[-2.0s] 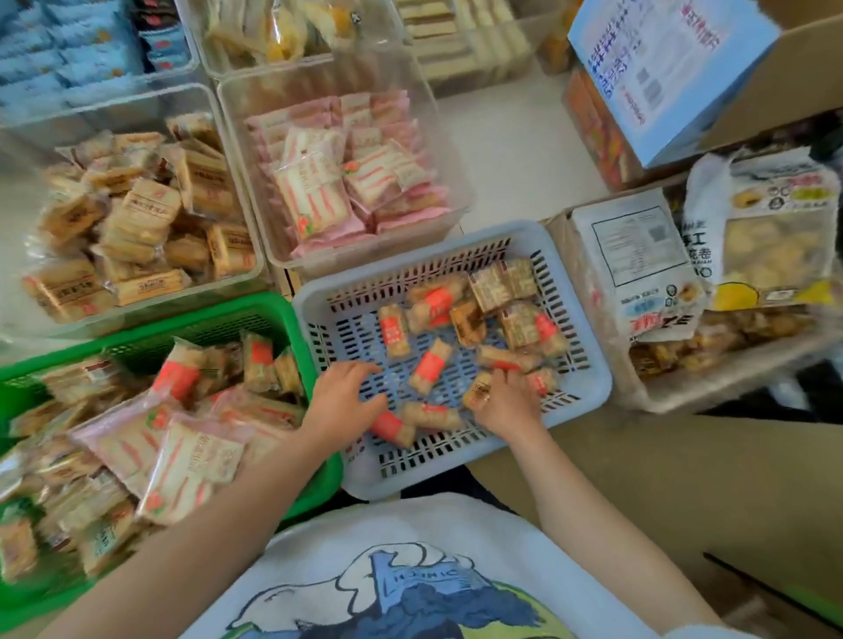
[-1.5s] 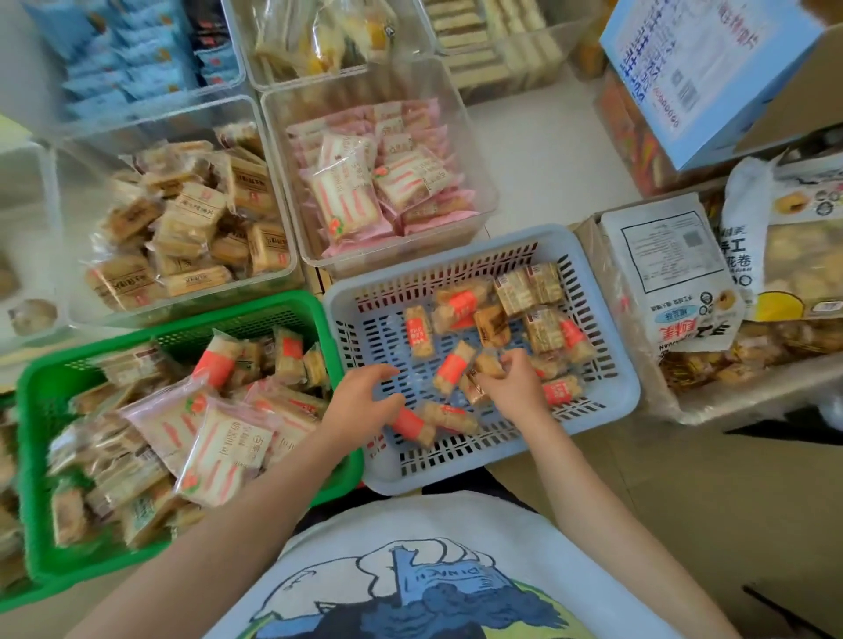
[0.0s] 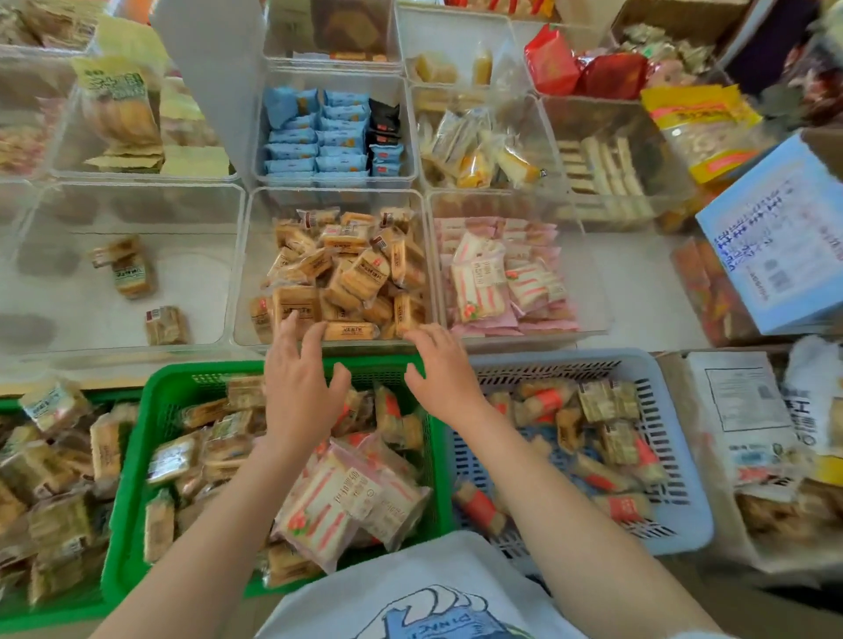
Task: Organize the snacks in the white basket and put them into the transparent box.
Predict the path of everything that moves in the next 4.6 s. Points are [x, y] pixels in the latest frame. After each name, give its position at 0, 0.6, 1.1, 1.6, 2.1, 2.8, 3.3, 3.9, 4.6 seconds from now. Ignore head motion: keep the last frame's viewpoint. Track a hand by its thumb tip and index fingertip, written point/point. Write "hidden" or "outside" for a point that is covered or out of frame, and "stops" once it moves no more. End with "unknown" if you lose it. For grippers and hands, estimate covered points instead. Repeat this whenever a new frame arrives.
brown wrapped cracker pack: [597, 401] [597, 398] [591, 386] [473, 376] [276, 235] [286, 263] [286, 263] [286, 263] hidden
brown wrapped cracker pack: [569, 428] [569, 428] [569, 428] [569, 428] [569, 428] [569, 428] [565, 420] [446, 332] [349, 209]
left hand: [340, 366]/[322, 326] [557, 422]/[555, 410] [546, 412]/[542, 407] [493, 396]/[476, 337] [308, 254]/[271, 213] [482, 404]/[478, 403] [548, 425]/[538, 423] [438, 325]/[422, 302] [329, 318]/[300, 264]
right hand: [410, 362]/[407, 332] [615, 429]/[612, 386] [601, 394]/[603, 375] [487, 351]/[481, 373] [382, 342]/[390, 321] [518, 385]/[511, 395] [554, 433]/[572, 415] [462, 362]/[456, 309] [343, 249]/[349, 227]

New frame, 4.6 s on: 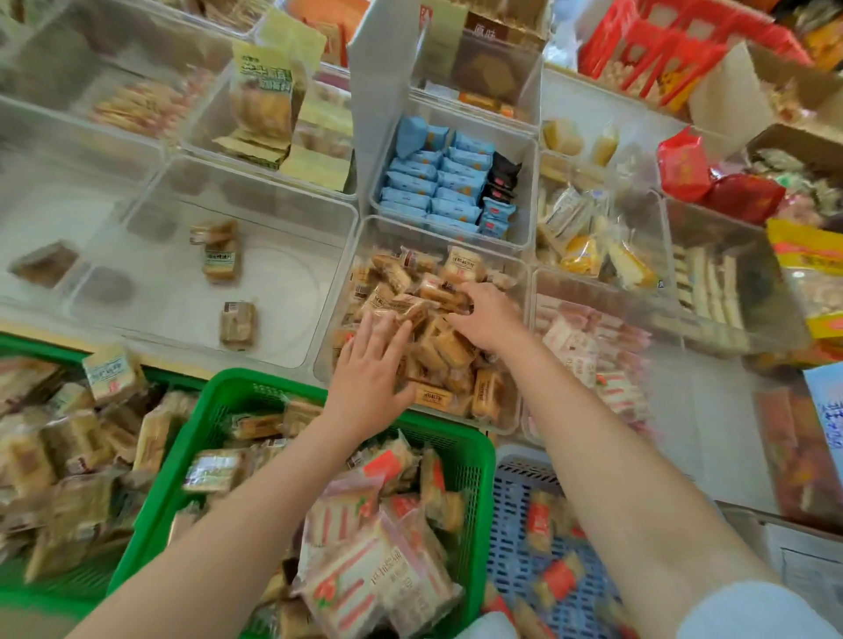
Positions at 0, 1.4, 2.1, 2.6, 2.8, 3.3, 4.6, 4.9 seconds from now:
brown wrapped cracker pack: hidden [650, 586] [530, 454] [500, 274] [492, 286] stops
brown wrapped cracker pack: [664, 541] [664, 541] [664, 541] [664, 541] [664, 541] [664, 541] [608, 493] [506, 416]
left hand: [417, 380]/[407, 316] [655, 593]/[651, 586] [540, 439]/[527, 427] [439, 385]/[424, 330] [435, 389]/[421, 331] [580, 499]/[577, 438] [627, 502]/[602, 460] [504, 406]/[486, 382]
right hand: [450, 310]/[458, 286] [653, 602]/[671, 594] [548, 503]/[564, 428] [502, 286]/[514, 289] [471, 330]/[475, 324] [615, 520]/[602, 522] [640, 495]/[610, 505] [535, 423]/[514, 434]

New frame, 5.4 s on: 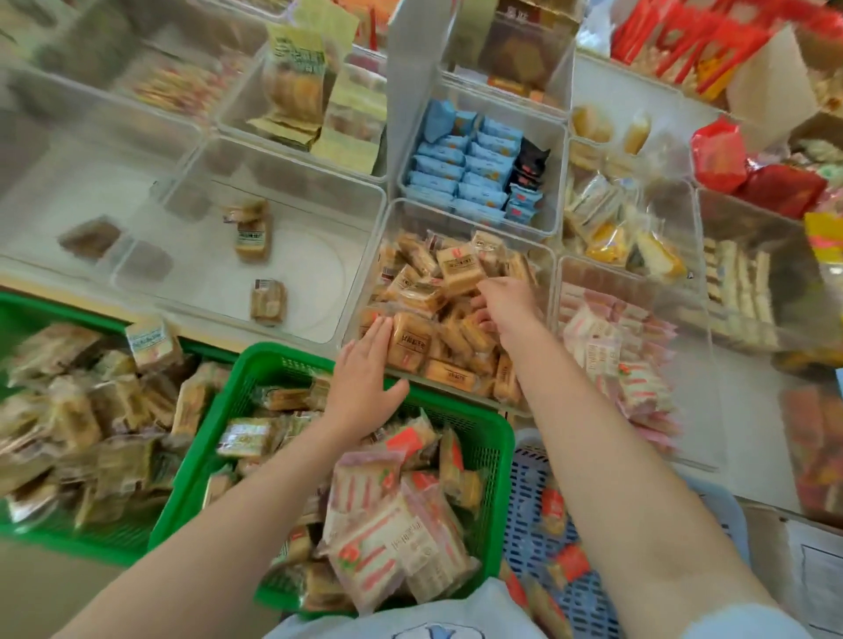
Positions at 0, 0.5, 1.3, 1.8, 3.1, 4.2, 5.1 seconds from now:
snack roll with red band: [408, 439] [408, 439] [516, 457] [532, 530] stops
pink sandwich cake packet: [362, 485] [362, 485] [387, 483] [383, 479] [572, 432] [612, 317] [612, 317]
snack roll with red band: [452, 461] [452, 461] [452, 461] [452, 461] [452, 461] [449, 460] [524, 494]
left hand: [407, 377]/[386, 314] [391, 381]/[380, 331] [402, 469]/[398, 439] [404, 447]/[407, 393] [487, 426]/[494, 377] [432, 528]/[418, 462] [436, 528]/[419, 459]
right hand: [484, 286]/[477, 286] [451, 425]/[440, 422] [540, 473]/[530, 471] [539, 535]/[551, 547] [586, 444]/[578, 427] [445, 471]/[454, 459] [530, 496]/[514, 483]

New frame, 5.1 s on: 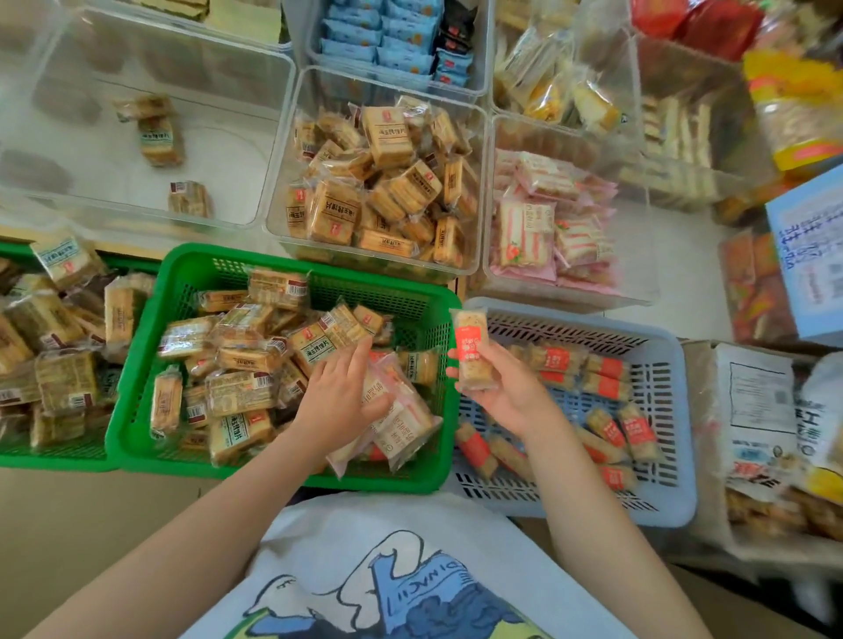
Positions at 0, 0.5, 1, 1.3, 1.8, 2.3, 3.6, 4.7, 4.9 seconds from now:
pink sandwich cake packet: [367, 408] [367, 408] [367, 408] [343, 406] [416, 285] [566, 266] [566, 205] stops
pink sandwich cake packet: [402, 416] [402, 416] [402, 416] [402, 416] [402, 416] [402, 416] [411, 356] [628, 223] [617, 235]
left hand: [391, 388]/[367, 332] [387, 396]/[358, 333] [363, 399]/[337, 358] [364, 392]/[338, 379] [392, 284]/[388, 283] [482, 269]/[463, 245] [378, 337]/[366, 326] [499, 323]/[494, 254] [497, 323]/[493, 255]
right hand: [475, 345]/[461, 340] [486, 390]/[485, 386] [359, 354]/[374, 361] [357, 377]/[361, 366] [465, 289]/[454, 294] [582, 267]/[575, 259] [411, 348]/[414, 337] [627, 238]/[613, 248] [606, 270]/[597, 271]

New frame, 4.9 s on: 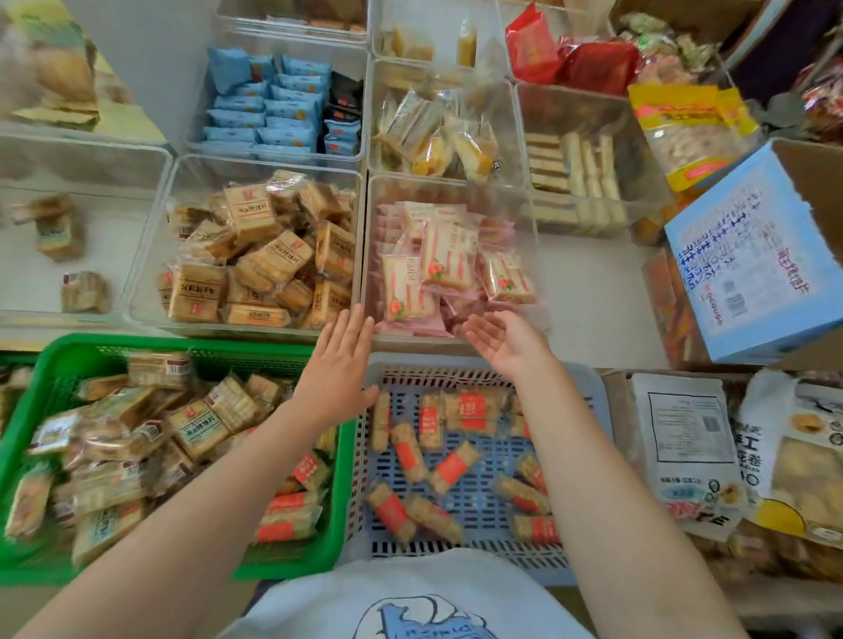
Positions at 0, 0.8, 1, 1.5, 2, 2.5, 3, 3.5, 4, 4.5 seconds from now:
snack roll with red band: hidden [304, 446] [299, 449] [396, 425] [395, 410] stops
snack roll with red band: [310, 470] [310, 470] [310, 470] [278, 430] [279, 439] [322, 437] [396, 457] [394, 460] [391, 462] [388, 465]
snack roll with red band: [291, 502] [291, 502] [291, 502] [291, 502] [291, 502] [291, 502] [299, 501] [295, 445] [397, 404] [419, 413]
snack roll with red band: [279, 530] [279, 530] [279, 530] [279, 530] [279, 530] [279, 530] [279, 530] [279, 530] [279, 530] [297, 509]
left hand: [382, 380]/[367, 313] [238, 481]/[235, 434] [234, 489]/[234, 435] [237, 467]/[242, 439] [237, 446]/[225, 435] [253, 453]/[260, 418] [289, 526]/[289, 499] [287, 460]/[290, 458] [276, 461]/[284, 460] [284, 517]/[283, 492]
right hand: [485, 315]/[478, 317] [277, 469]/[299, 439] [263, 454]/[283, 433] [372, 438]/[399, 418] [350, 448]/[343, 442] [306, 452]/[302, 453] [396, 444]/[400, 440] [350, 453]/[343, 452] [377, 428]/[377, 429] [393, 463]/[392, 449]

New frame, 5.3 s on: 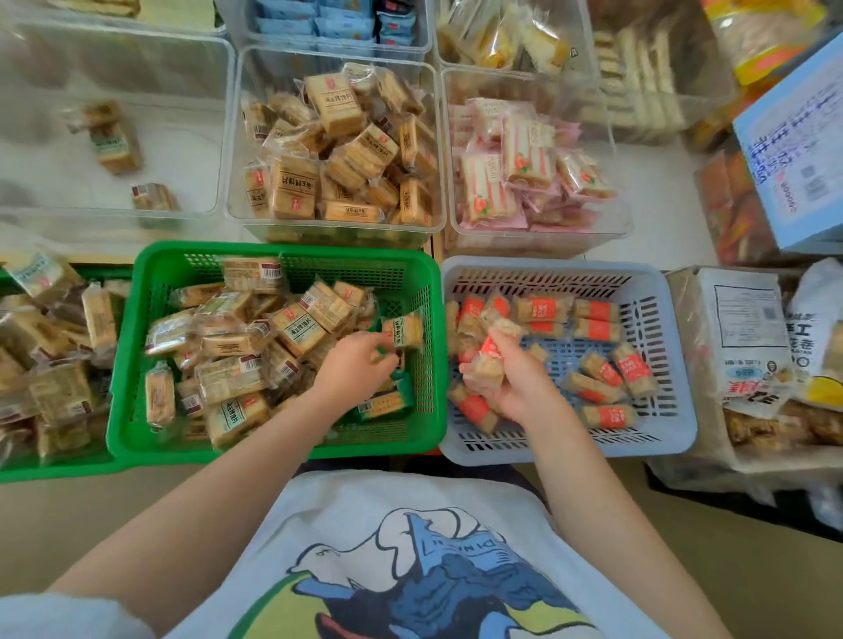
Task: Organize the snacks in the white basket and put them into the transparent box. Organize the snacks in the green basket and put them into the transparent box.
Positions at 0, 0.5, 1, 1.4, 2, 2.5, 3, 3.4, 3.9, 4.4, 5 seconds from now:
snack roll with red band: [490, 356] [522, 346] [522, 346] [522, 346] [522, 346] [522, 346] [522, 346] hidden hidden hidden hidden
green-label cracker pack: hidden hidden [340, 364] [304, 328] [301, 304] [258, 363] [151, 320] [7, 171] [76, 193] [42, 195] [42, 195]
green-label cracker pack: [100, 318] [100, 318] [100, 318] [100, 318] [100, 318] [100, 318] [100, 318] [100, 318] [100, 318] [97, 318] [32, 267]
left hand: [396, 352]/[394, 344] [371, 397]/[368, 373] [254, 338]/[229, 298] [243, 343]/[226, 300] [228, 304]/[232, 297] [237, 334]/[243, 319] [38, 284]/[64, 268] outside outside outside outside
right hand: [484, 331]/[473, 343] [497, 378]/[489, 380] [351, 356]/[349, 352] [287, 349]/[323, 321] [295, 330]/[323, 293] [322, 334]/[317, 344] [153, 340]/[179, 320] [15, 179]/[33, 171] [76, 213]/[91, 215] [46, 250]/[57, 256] outside/[9, 246]

